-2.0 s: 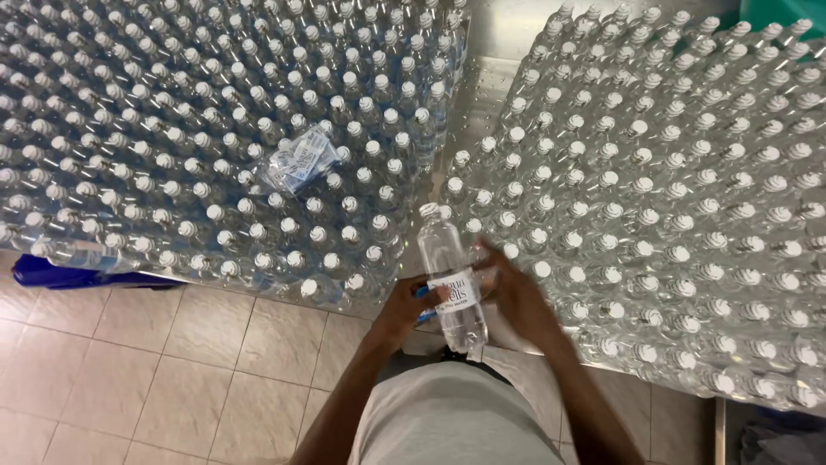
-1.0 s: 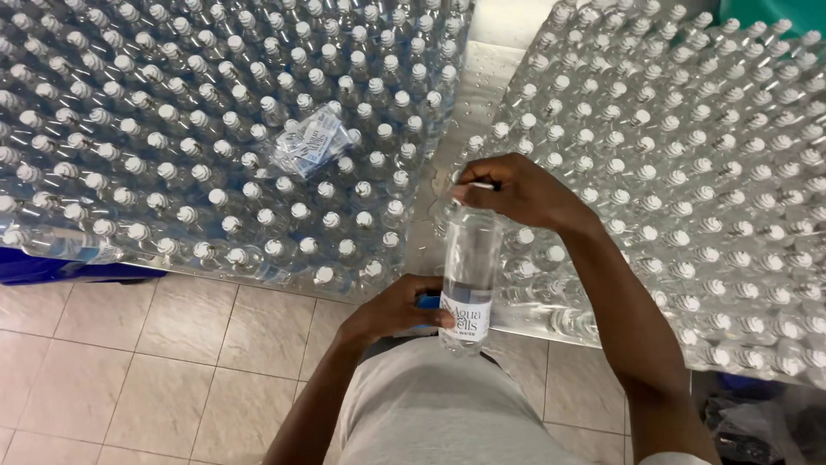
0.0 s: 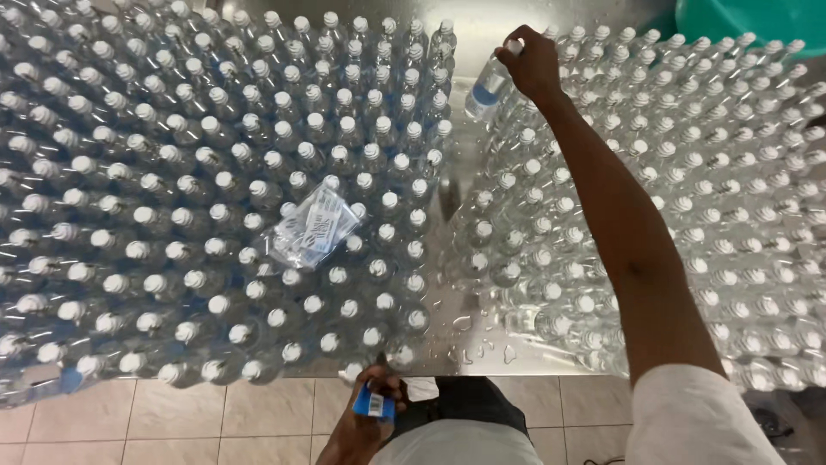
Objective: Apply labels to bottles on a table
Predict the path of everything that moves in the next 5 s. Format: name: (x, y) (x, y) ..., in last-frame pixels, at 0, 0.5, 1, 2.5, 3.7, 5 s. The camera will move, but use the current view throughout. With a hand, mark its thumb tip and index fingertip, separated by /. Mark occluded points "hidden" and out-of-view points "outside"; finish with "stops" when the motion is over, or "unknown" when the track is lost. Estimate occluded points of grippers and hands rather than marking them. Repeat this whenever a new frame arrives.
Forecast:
clear water bottle with label: (490, 84) (459, 61) (464, 49) stops
clear water bottle: hidden hidden hidden (442, 327) (437, 320) (497, 298)
blue and white label sleeve: (376, 403) (432, 387) (438, 304) (386, 293) (415, 292) (483, 345)
left hand: (392, 409)/(380, 375) (407, 382)/(411, 383) (438, 296)/(426, 294) (379, 278)/(380, 279) (418, 285)/(409, 260) (484, 348)/(492, 315)
right hand: (496, 51)/(506, 47) (457, 36)/(459, 33) (476, 116)/(472, 98) (438, 349)/(461, 315) (435, 354)/(458, 304) (499, 224)/(504, 230)

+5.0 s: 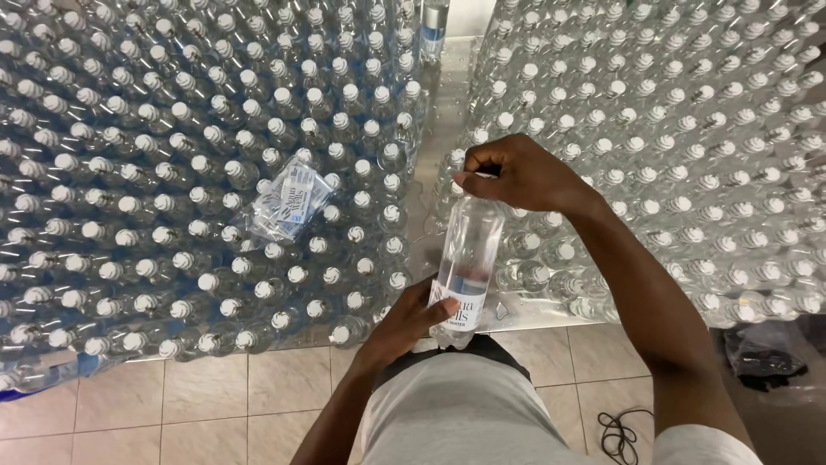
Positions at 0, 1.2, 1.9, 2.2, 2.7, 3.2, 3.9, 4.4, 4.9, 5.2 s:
clear water bottle: (470, 256) (435, 43) (430, 36) stops
clear water bottle: hidden hidden (479, 236) (468, 265) (469, 265) (468, 264) (429, 274) (414, 272) (414, 270) (407, 293)
blue and white label sleeve: (460, 302) (435, 52) stops
blue and white label sleeve: hidden hidden (288, 190) (271, 192) (242, 177) (323, 218) (381, 233) (380, 253) (418, 282) (402, 286)
left hand: (461, 305)/(471, 274) (297, 219)/(278, 213) (277, 205)/(271, 198) (260, 204)/(257, 195) (225, 189)/(229, 191) (300, 220)/(305, 223) (374, 242)/(374, 234) (388, 256)/(341, 201) (417, 303)/(412, 251) (426, 297)/(416, 261)
right hand: (468, 182)/(474, 189) (431, 22)/(440, 4) (470, 238)/(483, 225) (462, 270)/(472, 253) (455, 276)/(475, 247) (444, 274)/(473, 256) (433, 310)/(443, 258) (417, 317)/(431, 265) (415, 327)/(470, 247) (439, 289)/(456, 224)

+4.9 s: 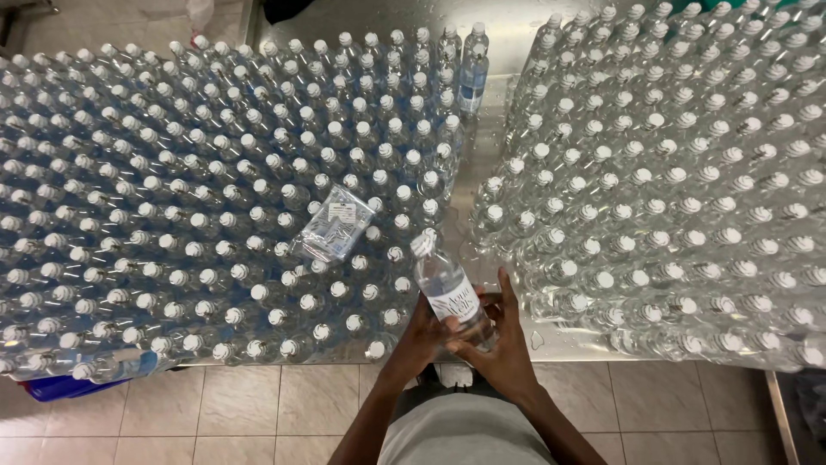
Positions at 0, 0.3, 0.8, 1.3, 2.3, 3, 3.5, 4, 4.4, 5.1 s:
clear water bottle: (450, 291) (443, 313) (466, 321) (477, 297) (476, 99) stops
blue and white label sleeve: (454, 301) (439, 304) (451, 363) (462, 349) (475, 106) hidden hidden hidden hidden hidden
clear plastic bag of labels: (334, 225) (334, 225) (334, 225) (334, 225) (334, 225) (330, 220) (327, 238) (375, 294) (385, 308) (380, 340)
left hand: (453, 320)/(449, 271) (462, 315)/(452, 282) (463, 386)/(487, 357) (471, 371)/(495, 344) (296, 267)/(289, 262) (298, 242)/(286, 233) (289, 264)/(285, 241) (328, 311)/(326, 302) (326, 366)/(319, 367) (328, 400)/(335, 371)
right hand: (450, 345)/(506, 270) (474, 309)/(492, 247) (454, 238)/(461, 260) (464, 210)/(465, 239) (467, 74)/(478, 75) (360, 191)/(360, 175) (337, 202)/(351, 217) (420, 256)/(405, 255) (425, 283)/(403, 278) (428, 298)/(423, 312)

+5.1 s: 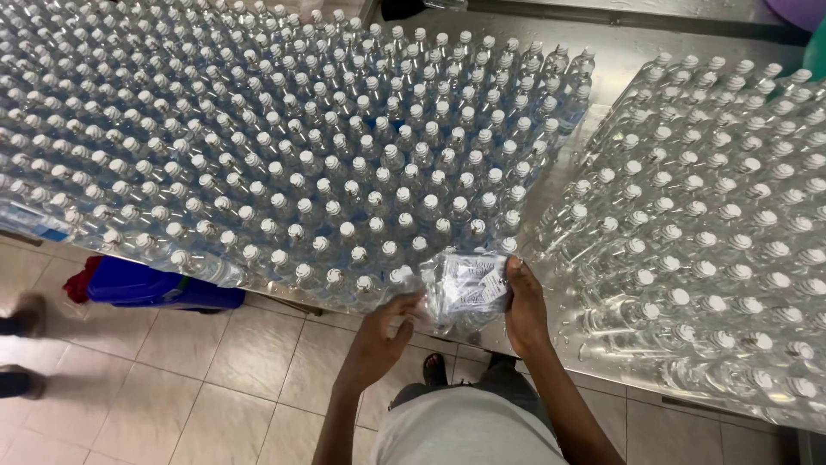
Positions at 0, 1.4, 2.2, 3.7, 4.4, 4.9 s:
clear plastic bag of labels: (467, 284) (451, 290) (442, 301) (449, 288) (453, 217) (446, 199)
stack of label sleeves: hidden hidden hidden (367, 285) (384, 320) (430, 261)
left hand: (413, 322)/(424, 298) (427, 301)/(416, 292) (418, 301)/(410, 286) (355, 297)/(353, 296) (366, 325)/(369, 323) (414, 261)/(414, 263)
right hand: (513, 263)/(503, 277) (501, 282)/(493, 290) (497, 293)/(486, 283) (489, 257)/(468, 265) (419, 184)/(420, 179) (475, 236)/(459, 229)

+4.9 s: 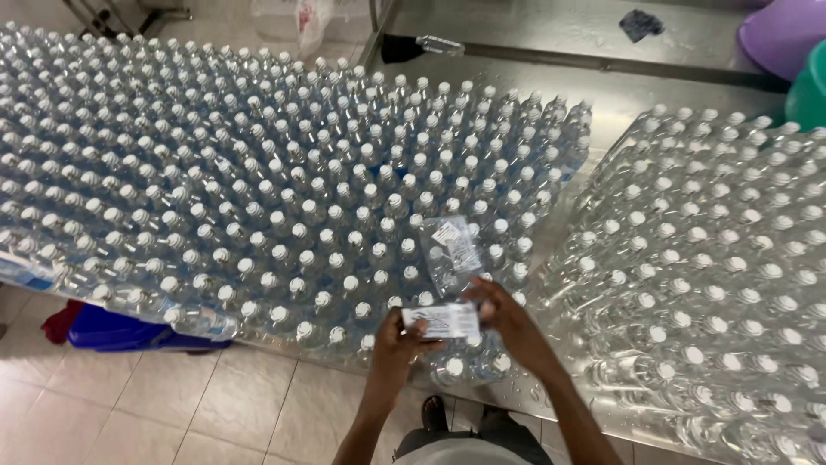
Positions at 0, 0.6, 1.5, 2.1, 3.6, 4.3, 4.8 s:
clear plastic bag of labels: (452, 252) (452, 252) (429, 254) (435, 249) (462, 249) (463, 261) (463, 261)
stack of label sleeves: (440, 322) (525, 330) (610, 373) (586, 350) (522, 263) (453, 241) (451, 242)
left hand: (424, 322)/(422, 322) (520, 329)/(511, 325) (437, 229)/(407, 218) (415, 224)/(425, 226) (471, 249)/(433, 222) (456, 260)/(432, 231) (453, 257)/(440, 233)
right hand: (487, 297)/(468, 286) (536, 343)/(535, 324) (641, 383)/(624, 361) (609, 358)/(597, 337) (534, 273)/(526, 252) (462, 249)/(451, 225) (465, 240)/(463, 226)

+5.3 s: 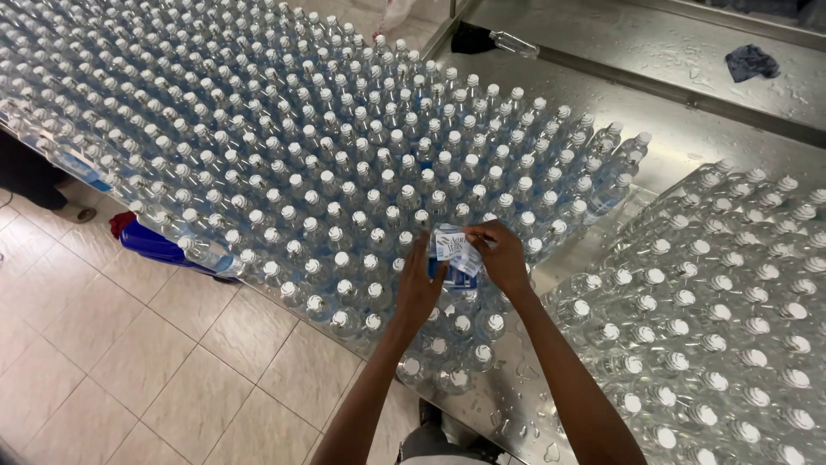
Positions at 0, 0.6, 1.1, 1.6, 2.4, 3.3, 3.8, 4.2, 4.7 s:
clear water bottle: hidden hidden hidden hidden (587, 452) (522, 437) (485, 428) (476, 411) (474, 434)
blue and white label sleeve: hidden hidden (478, 243) (470, 328) (489, 461) (437, 401) (460, 396) (477, 408) (474, 445)
left hand: (447, 262)/(429, 231) (444, 252)/(435, 218) (440, 238)/(437, 221) (460, 328)/(463, 298) (475, 458)/(474, 443) (426, 391)/(430, 397) (449, 386)/(445, 372) (472, 421)/(458, 377) (479, 459)/(484, 423)
right hand: (470, 235)/(467, 229) (471, 232)/(469, 225) (498, 239)/(497, 230) (488, 327)/(489, 313) (586, 433)/(600, 429) (506, 454)/(537, 421) (473, 461)/(506, 409) (465, 455)/(525, 394) (491, 379)/(497, 350)

